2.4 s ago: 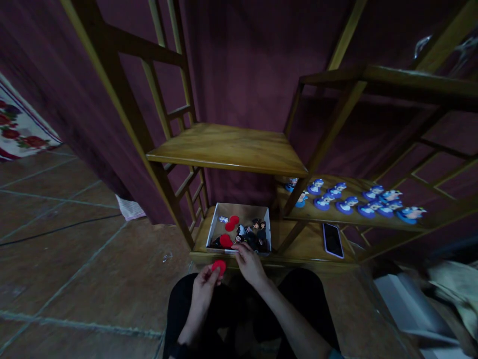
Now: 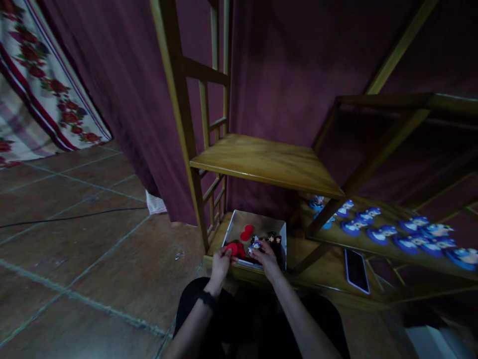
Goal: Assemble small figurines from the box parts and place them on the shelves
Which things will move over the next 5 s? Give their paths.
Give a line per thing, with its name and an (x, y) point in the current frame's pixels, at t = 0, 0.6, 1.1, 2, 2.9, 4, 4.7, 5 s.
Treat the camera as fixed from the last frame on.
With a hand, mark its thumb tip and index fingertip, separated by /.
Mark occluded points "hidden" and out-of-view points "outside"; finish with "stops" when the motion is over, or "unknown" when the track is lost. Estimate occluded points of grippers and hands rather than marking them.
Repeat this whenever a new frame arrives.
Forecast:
red round figurine base: (232, 249) (246, 252) (247, 256) (245, 255) (247, 256) (247, 256) (247, 251) (244, 261)
small white figurine with purple hair: (255, 244) (255, 247) (255, 248) (254, 249) (254, 252) (253, 253) (257, 251) (257, 256)
left hand: (235, 247)/(235, 249) (247, 252)/(246, 254) (247, 250)/(247, 254) (249, 253)/(249, 256) (250, 254)/(249, 255) (249, 255)/(249, 257) (248, 254)/(250, 252) (244, 260)/(246, 258)

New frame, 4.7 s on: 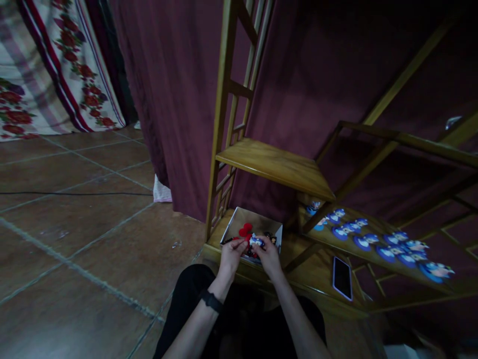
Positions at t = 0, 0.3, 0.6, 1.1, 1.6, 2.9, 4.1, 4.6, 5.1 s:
red round figurine base: (247, 240) (246, 246) (243, 251) (244, 254) (249, 255) (250, 262) (257, 277) (258, 275) (259, 271)
small white figurine with purple hair: (256, 241) (257, 243) (254, 247) (254, 253) (261, 255) (251, 257) (257, 266) (258, 262) (258, 261)
left hand: (249, 242)/(249, 242) (246, 244)/(247, 244) (244, 248)/(245, 250) (245, 254)/(248, 254) (253, 263)/(253, 258) (251, 266)/(250, 259) (254, 268)/(256, 267) (255, 269)/(257, 269) (256, 266)/(255, 263)
right hand: (254, 245)/(254, 239) (254, 247)/(254, 239) (252, 252)/(252, 243) (254, 258)/(251, 249) (258, 260)/(256, 251) (257, 265)/(254, 255) (264, 271)/(259, 263) (265, 271)/(263, 265) (268, 266)/(265, 261)

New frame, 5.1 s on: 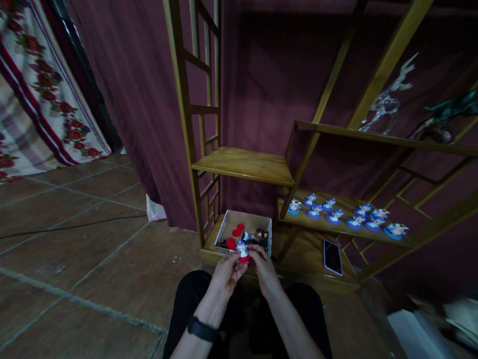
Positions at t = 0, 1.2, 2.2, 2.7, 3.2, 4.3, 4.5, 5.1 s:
small white figurine with purple hair: (243, 249) (245, 253) (252, 256) (254, 255) (246, 250) (247, 252) (247, 254) (247, 250)

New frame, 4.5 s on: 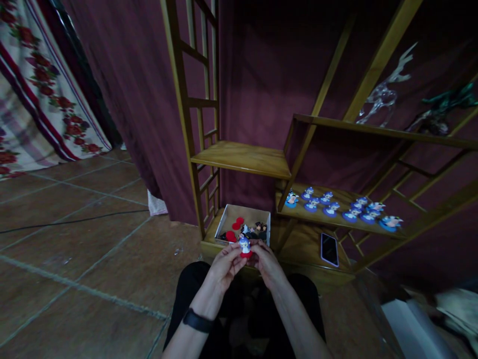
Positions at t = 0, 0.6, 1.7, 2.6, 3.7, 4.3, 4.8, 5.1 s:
red round figurine base: (246, 254) (245, 251) (238, 243) (245, 251) stops

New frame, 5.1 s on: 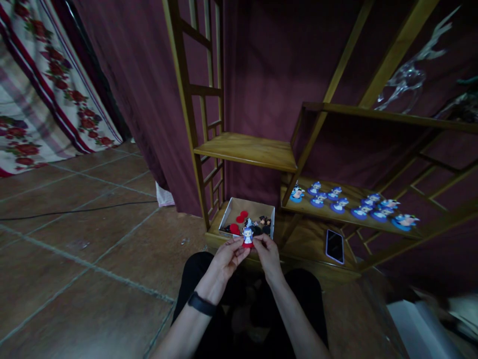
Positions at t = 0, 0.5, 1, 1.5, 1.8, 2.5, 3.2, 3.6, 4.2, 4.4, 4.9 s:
red round figurine base: (248, 245) (247, 247) (246, 247) (242, 240) (242, 241) (238, 241) (237, 252) (235, 249) (232, 251) (231, 251) (227, 245)
small white figurine with purple hair: (248, 235) (246, 237) (245, 238) (242, 250) (244, 253) (239, 252) (237, 242) (234, 239) (229, 242) (229, 241) (234, 239)
left hand: (245, 241)/(245, 238) (244, 243)/(243, 239) (244, 243)/(242, 238) (240, 244)/(241, 237) (239, 246)/(243, 241) (236, 245)/(238, 239) (235, 247)/(235, 242) (230, 246)/(232, 241) (230, 249)/(230, 243) (229, 248)/(229, 242) (235, 250)/(229, 236)
right hand: (254, 239)/(252, 242) (254, 240)/(252, 242) (253, 239)/(251, 237) (247, 243)/(246, 238) (248, 245)/(246, 240) (243, 246)/(242, 242) (240, 247)/(241, 242) (241, 244)/(238, 239) (236, 245)/(235, 241) (235, 246)/(234, 241) (236, 248)/(237, 238)

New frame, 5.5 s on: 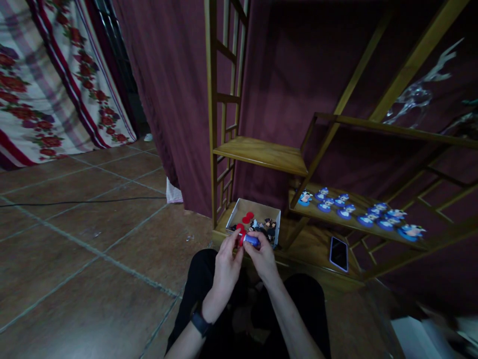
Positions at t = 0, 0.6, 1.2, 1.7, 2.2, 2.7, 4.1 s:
red round figurine base: (241, 237) (241, 238) (243, 243) (247, 241) (245, 243) (246, 248) (251, 247)
left hand: (244, 249)/(242, 232) (244, 246)/(239, 233) (244, 245)/(241, 241) (249, 249)/(247, 239) (250, 250)/(248, 241) (245, 245)/(243, 242) (250, 249)/(244, 243)
right hand: (246, 242)/(248, 235) (245, 243)/(246, 236) (250, 246)/(248, 240) (252, 245)/(252, 241) (251, 245)/(252, 241) (251, 248)/(250, 242) (257, 247)/(253, 241)

